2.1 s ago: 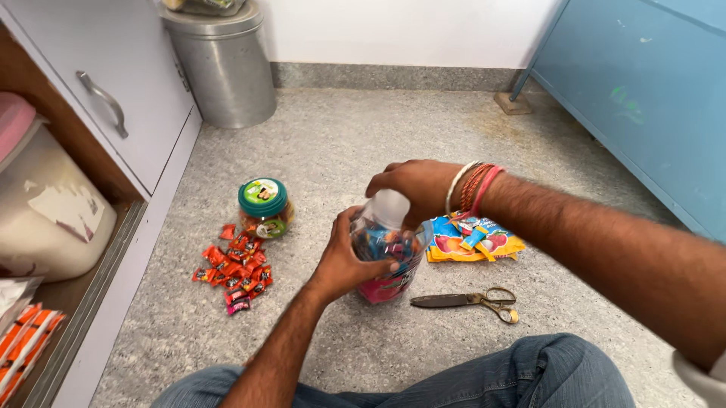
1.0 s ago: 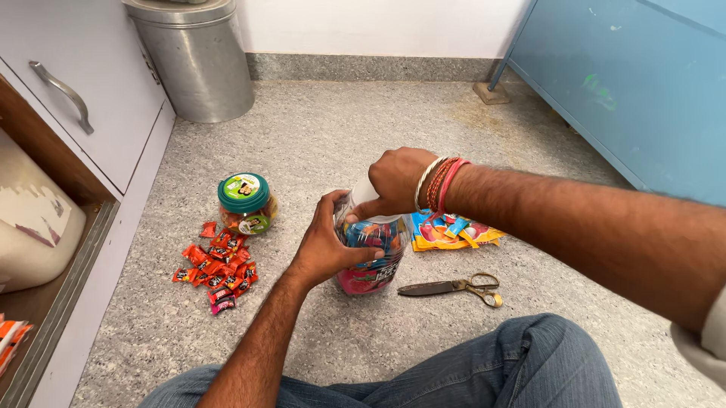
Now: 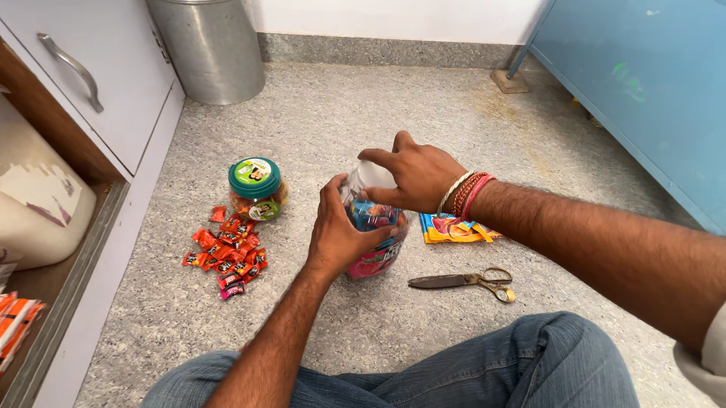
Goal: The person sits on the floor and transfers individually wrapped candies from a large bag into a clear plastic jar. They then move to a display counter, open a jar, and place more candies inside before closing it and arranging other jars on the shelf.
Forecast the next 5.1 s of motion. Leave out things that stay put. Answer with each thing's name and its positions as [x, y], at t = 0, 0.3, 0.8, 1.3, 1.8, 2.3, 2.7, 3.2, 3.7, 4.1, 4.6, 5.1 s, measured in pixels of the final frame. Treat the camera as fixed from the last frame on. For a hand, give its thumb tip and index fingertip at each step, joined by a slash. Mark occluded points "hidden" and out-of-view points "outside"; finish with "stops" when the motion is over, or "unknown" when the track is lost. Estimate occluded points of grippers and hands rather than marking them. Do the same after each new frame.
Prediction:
large clear candy jar with pink label: [374, 230] [380, 199] [374, 187] [397, 160] stops
white jar lid: [377, 176] [384, 145] [377, 129] [405, 111] [405, 111] [403, 120] stops
small jar with teal lid: [258, 190] [258, 190] [263, 183] [340, 184] [331, 186] stops
bunch of orange wrapped candies: [228, 253] [228, 253] [228, 253] [228, 253] [228, 253] [228, 253] [238, 229] [250, 236] [258, 235] [271, 241] [283, 236] [295, 231]
left hand: [394, 232]/[342, 173] [365, 208]/[313, 174] [288, 194]/[234, 162] [344, 204]/[323, 167] [313, 199]/[298, 153] [229, 315]/[195, 238] [254, 267]/[237, 201] [269, 253]/[256, 221] [257, 241]/[267, 228] [269, 225]/[277, 220] [304, 232]/[307, 227] [294, 230]/[298, 218]
right hand: [365, 198]/[361, 155] [370, 167]/[376, 125] [364, 151]/[371, 117] [390, 127]/[404, 99] [376, 147]/[391, 111] [246, 311]/[261, 231] [251, 279]/[255, 206] [255, 269]/[264, 220] [273, 235]/[269, 226] [287, 230]/[279, 226] [312, 235]/[293, 239] [303, 234]/[291, 239]

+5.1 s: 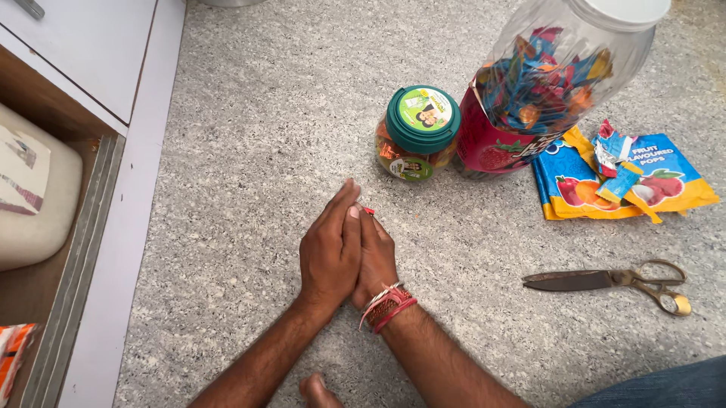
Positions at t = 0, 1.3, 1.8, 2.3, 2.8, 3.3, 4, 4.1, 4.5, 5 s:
bunch of orange wrapped candies: [365, 218] [419, 265] [635, 322] hidden outside hidden hidden hidden hidden hidden
left hand: [354, 210]/[356, 188] [346, 214]/[333, 231] [363, 215]/[401, 236] [475, 264]/[531, 223] [466, 310]/[519, 274] [541, 351]/[567, 286] unknown
right hand: [361, 209]/[343, 213] [411, 204]/[396, 221] [553, 163]/[503, 175] [697, 255]/[586, 245] [714, 312]/[575, 268] outside/[637, 275] unknown

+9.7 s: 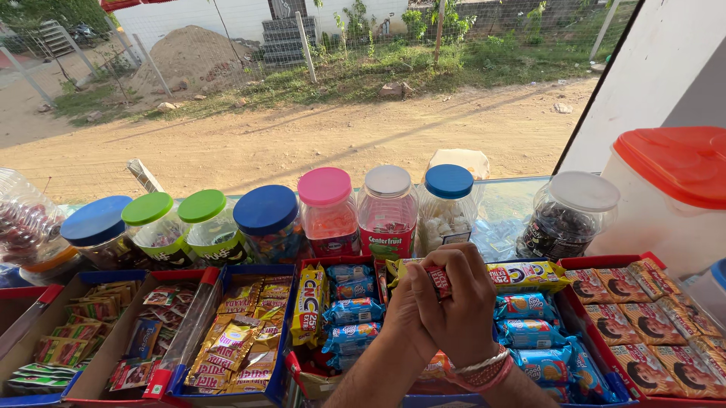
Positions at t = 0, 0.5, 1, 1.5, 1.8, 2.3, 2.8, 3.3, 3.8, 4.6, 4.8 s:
bunch of orange wrapped candies: [438, 281] [447, 277] [416, 265] [307, 212] [289, 229] [303, 243] [319, 257] [326, 260] [398, 254] outside outside
small handful of orange wrapped candies: hidden hidden [372, 272] [194, 193] [179, 203] [199, 204] [200, 208] [145, 138] [201, 37] outside outside
clear Pulse jar with green label: [217, 233] [217, 233] [217, 233] [217, 233] [217, 233] [164, 183] [179, 193] [3, 59] [225, 105] [710, 225] outside
green jar lid: [201, 205] [201, 205] [201, 205] [201, 205] [201, 205] [192, 183] [200, 188] [141, 119] [200, 21] outside outside
left hand: [421, 257]/[439, 261] [423, 252]/[429, 257] [361, 232]/[359, 253] [219, 177]/[215, 179] [209, 205]/[186, 184] [218, 220]/[194, 202] [225, 228]/[195, 208] [178, 166]/[138, 157] [235, 91]/[205, 61] outside/[695, 142] outside
right hand: [412, 266]/[429, 265] [450, 241]/[455, 251] [436, 220]/[422, 236] [313, 174]/[312, 193] [294, 195]/[293, 215] [309, 208]/[308, 230] [323, 222]/[321, 244] [331, 222]/[330, 243] [408, 214]/[402, 231] outside outside

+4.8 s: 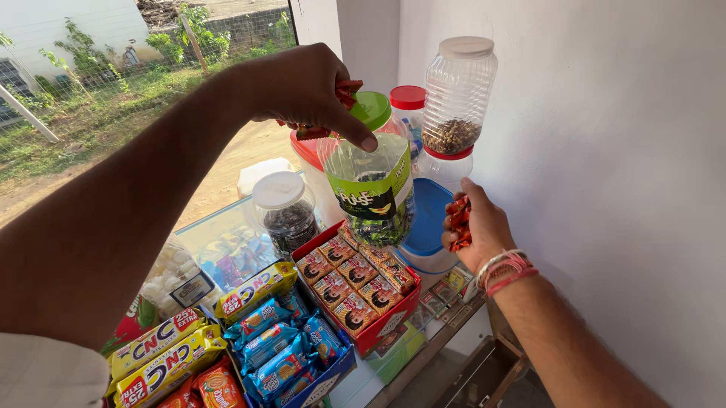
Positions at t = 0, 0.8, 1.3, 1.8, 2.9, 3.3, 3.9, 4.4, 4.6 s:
bunch of orange wrapped candies: [459, 222] [386, 204] [345, 208] stops
small handful of orange wrapped candies: [334, 107] [296, 180] [309, 188] [316, 173] [294, 215] [307, 208] stops
clear Pulse jar with green label: [369, 179] [310, 236] [314, 236] [310, 227] [321, 222] [324, 218] [326, 220] [334, 221] [333, 223]
green jar lid: [363, 111] [309, 182] [319, 187] [326, 178] [322, 165] [328, 165] [335, 167] [343, 172] [338, 172]
left hand: [363, 152]/[335, 128] [316, 225]/[285, 189] [326, 226]/[303, 192] [335, 206]/[322, 174] [303, 193]/[305, 194] [322, 191]/[313, 191] [335, 200]/[317, 202] [337, 207]/[321, 205] [334, 207]/[318, 203]
right hand: [466, 181]/[460, 198] [380, 220]/[386, 188] [353, 171]/[354, 159] [320, 158]/[327, 151] [301, 184]/[353, 160] [306, 179]/[360, 162] [308, 177]/[365, 167] [318, 186]/[375, 172] [326, 196]/[341, 162]

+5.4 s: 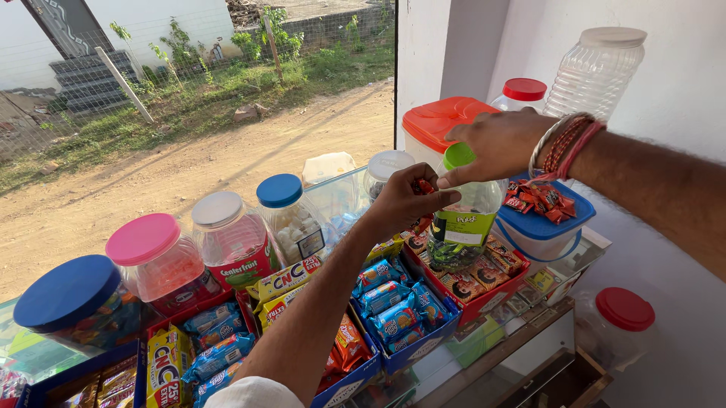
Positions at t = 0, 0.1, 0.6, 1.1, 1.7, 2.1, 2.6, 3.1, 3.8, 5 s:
small handful of orange wrapped candies: [423, 190] [424, 190] [427, 193] [424, 192] [446, 191] [452, 190] [457, 192] [393, 201] [423, 210] [488, 256]
clear Pulse jar with green label: [463, 218] [465, 217] [465, 214] [461, 217] [481, 207] [487, 203] [492, 200] [486, 192] stops
green jar lid: [467, 160] [470, 159] [466, 156] [463, 158] [479, 150] [489, 145] [492, 133] [418, 242] [399, 265] [399, 265]
left hand: [454, 198]/[437, 196] [456, 199]/[439, 198] [460, 205]/[439, 200] [457, 205]/[435, 198] [478, 203]/[453, 197] [485, 202]/[456, 194] [490, 201]/[464, 197] [405, 173]/[396, 180] [424, 175]/[415, 181] [460, 176]/[465, 213]
right hand: [447, 183]/[455, 144] [451, 183]/[458, 146] [444, 181]/[455, 147] [450, 190]/[446, 145] [470, 171]/[470, 133] [492, 167]/[471, 131] [473, 147]/[473, 100] [422, 265]/[443, 243] [446, 235]/[442, 225] [520, 226]/[492, 221]

